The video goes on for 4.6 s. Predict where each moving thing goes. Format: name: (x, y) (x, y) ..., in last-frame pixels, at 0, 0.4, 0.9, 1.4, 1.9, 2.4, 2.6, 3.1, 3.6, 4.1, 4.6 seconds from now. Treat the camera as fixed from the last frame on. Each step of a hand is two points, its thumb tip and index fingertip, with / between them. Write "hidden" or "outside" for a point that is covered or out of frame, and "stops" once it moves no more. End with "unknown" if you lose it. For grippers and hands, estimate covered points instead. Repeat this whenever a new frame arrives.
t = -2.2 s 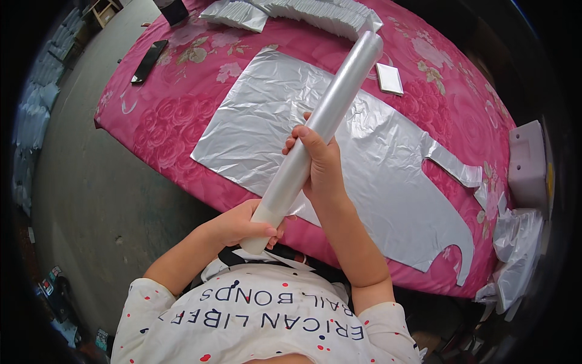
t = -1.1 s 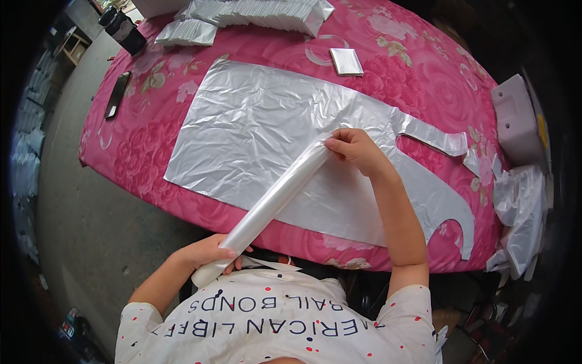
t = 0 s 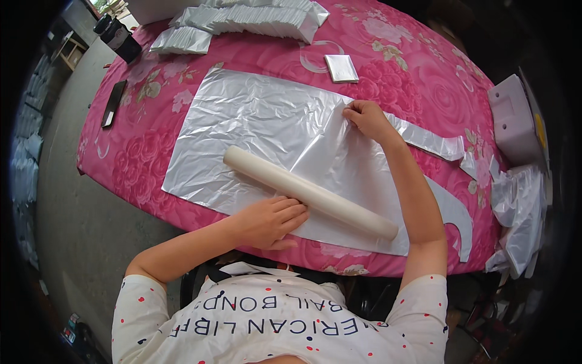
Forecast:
white plastic tube: (309, 193) (305, 192) (390, 138) (325, 164) (329, 129) stops
thin white plastic apron: (317, 159) (311, 157) (308, 170) (302, 180) (304, 188) (303, 198) (305, 207) (312, 164) (311, 160) (312, 175) (304, 207)
left hand: (291, 243)/(308, 212) (304, 266)/(307, 219) (296, 265)/(310, 219) (286, 265)/(307, 232) (276, 253)/(294, 243) (277, 225)/(298, 201) (285, 208)/(298, 185) (311, 215)/(311, 174) (301, 204)/(306, 170) (290, 197)/(306, 183) (283, 229)/(302, 217)
right hand: (345, 112)/(345, 115) (329, 170)/(330, 143) (393, 165)/(400, 142) (328, 173)/(323, 149) (328, 189)/(309, 173) (316, 210)/(305, 197) (318, 200)/(314, 193) (315, 173)/(321, 183) (319, 186)/(317, 163) (328, 180)/(317, 168) (317, 214)/(310, 203)

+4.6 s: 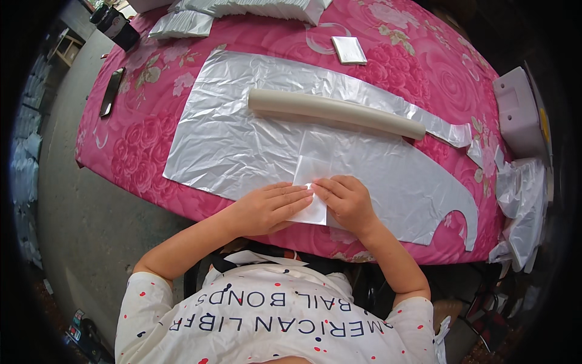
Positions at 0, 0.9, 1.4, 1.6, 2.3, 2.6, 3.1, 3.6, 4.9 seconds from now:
white plastic tube: (337, 111) (337, 111) (337, 111) (337, 111) (337, 111) (337, 111) (337, 111) (357, 175) (382, 185)
thin white plastic apron: (311, 191) (317, 159) (324, 165) (322, 160) (246, 242) (310, 97) (351, 50) stops
thin white plastic apron: (293, 143) (293, 143) (293, 143) (293, 143) (293, 143) (293, 143) (293, 143) (293, 143) (329, 156)
left hand: (290, 214)/(309, 201) (301, 168)/(298, 131) (332, 190)/(320, 135) (324, 194)/(307, 137) (239, 250)/(242, 241) (244, 233)/(250, 215) (255, 233)/(259, 217) (346, 214)/(358, 173) (246, 146)/(248, 143)
right hand: (325, 199)/(318, 186) (325, 165)/(329, 178) (328, 177)/(336, 171) (330, 184)/(339, 161) (249, 238)/(245, 230) (323, 98)/(324, 98) (360, 81)/(365, 71) (369, 220)/(376, 198) (356, 250)/(376, 242)

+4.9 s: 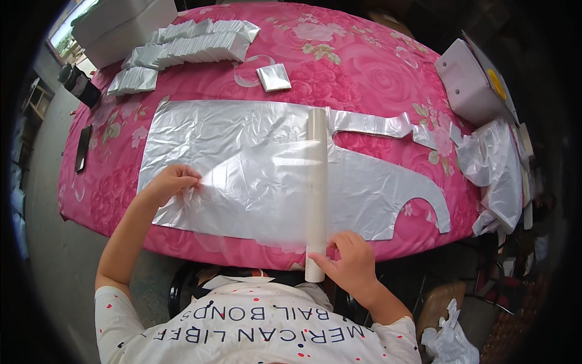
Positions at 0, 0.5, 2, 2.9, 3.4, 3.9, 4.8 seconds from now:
white plastic tube: (316, 193) (322, 193) (323, 193) (323, 194) (211, 181) (160, 171) (222, 187)
thin white plastic apron: (268, 177) (267, 169) (273, 148) (260, 163) (214, 168) (171, 148) (233, 164)
left hand: (197, 182)/(200, 180) (293, 203)/(304, 177) (312, 210)/(313, 178) (293, 114)/(310, 130) (145, 153)/(168, 148) (173, 244)/(144, 221) (212, 240)/(218, 235)
right hand: (311, 258)/(329, 247) (312, 267)/(322, 263) (233, 121)/(226, 106) (327, 207)/(325, 180) (196, 229)/(184, 203) (146, 174)/(145, 150) (210, 154)/(220, 147)

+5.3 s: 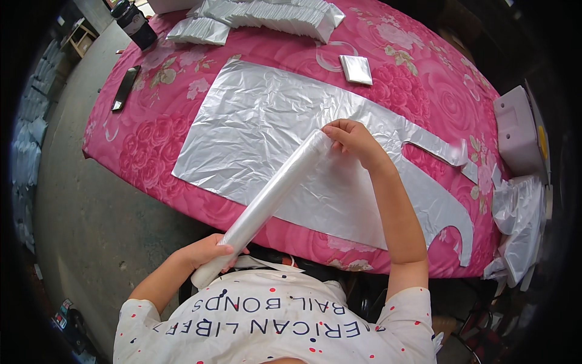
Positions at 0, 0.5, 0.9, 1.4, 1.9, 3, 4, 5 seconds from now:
white plastic tube: (266, 202) (268, 205) (241, 256) (309, 196) (348, 102) stops
thin white plastic apron: (278, 188) (282, 191) (366, 164) (329, 168) (330, 160) (320, 175) (330, 169) (331, 155)
left hand: (233, 250)/(246, 254) (221, 257)/(243, 256) (201, 284)/(213, 276) (289, 205)/(298, 184) (302, 260)/(317, 215) (281, 240)/(296, 230) (313, 180)/(312, 149) (315, 178)/(326, 152)
right hand: (326, 129)/(325, 133) (332, 139)/(337, 146) (415, 123)/(415, 129) (369, 116)/(371, 122) (365, 131)/(366, 119) (332, 201)/(318, 183) (338, 169)/(336, 177) (344, 166)/(337, 148)

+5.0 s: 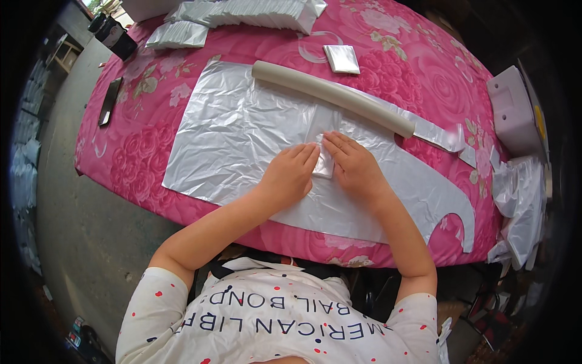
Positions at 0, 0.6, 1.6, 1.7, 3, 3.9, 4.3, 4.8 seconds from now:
white plastic tube: (336, 94) (336, 94) (336, 94) (336, 94) (336, 94) (336, 94) (360, 138) (361, 174)
thin white plastic apron: (322, 150) (318, 186) (325, 162) (325, 162) (251, 249) (351, 62) stops
left hand: (308, 175)/(316, 148) (295, 201)/(316, 183) (330, 192)/(321, 140) (330, 193)/(320, 139) (241, 255)/(240, 250) (245, 249)/(250, 235) (303, 232)/(314, 211) (358, 250)/(369, 212)
right hand: (337, 160)/(328, 142) (333, 195)/(326, 185) (331, 168)/(334, 176) (331, 169)/(335, 177) (258, 237)/(255, 232) (361, 73)/(369, 72) (369, 198)/(385, 178) (421, 208)/(433, 191)

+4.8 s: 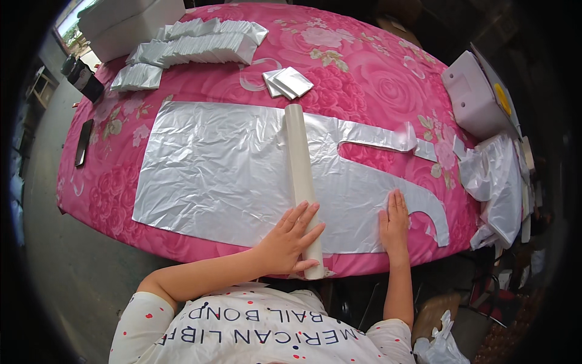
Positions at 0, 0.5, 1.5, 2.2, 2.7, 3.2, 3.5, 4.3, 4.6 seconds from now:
white plastic tube: (304, 189) (313, 193) (309, 193) (320, 200) (320, 198) (320, 198) (320, 198) (316, 197) (249, 187)
thin white plastic apron: (277, 173) (280, 176) (258, 183) (263, 179) (264, 176) (268, 172) (265, 167) (258, 177) (237, 166)
left hand: (317, 262)/(321, 225) (328, 266)/(331, 231) (159, 170)/(165, 152) (304, 220)/(309, 189) (307, 219)/(308, 187) (306, 220)/(309, 190) (309, 219)/(312, 188) (292, 118)/(306, 131) (182, 125)/(211, 128)
right hand: (382, 212)/(392, 193) (432, 215)/(436, 210) (310, 270)/(330, 269) (306, 276)/(320, 279) (345, 133)/(330, 141) (333, 86)/(314, 76) (193, 157)/(197, 138) (323, 203)/(328, 169) (217, 222)/(207, 193)

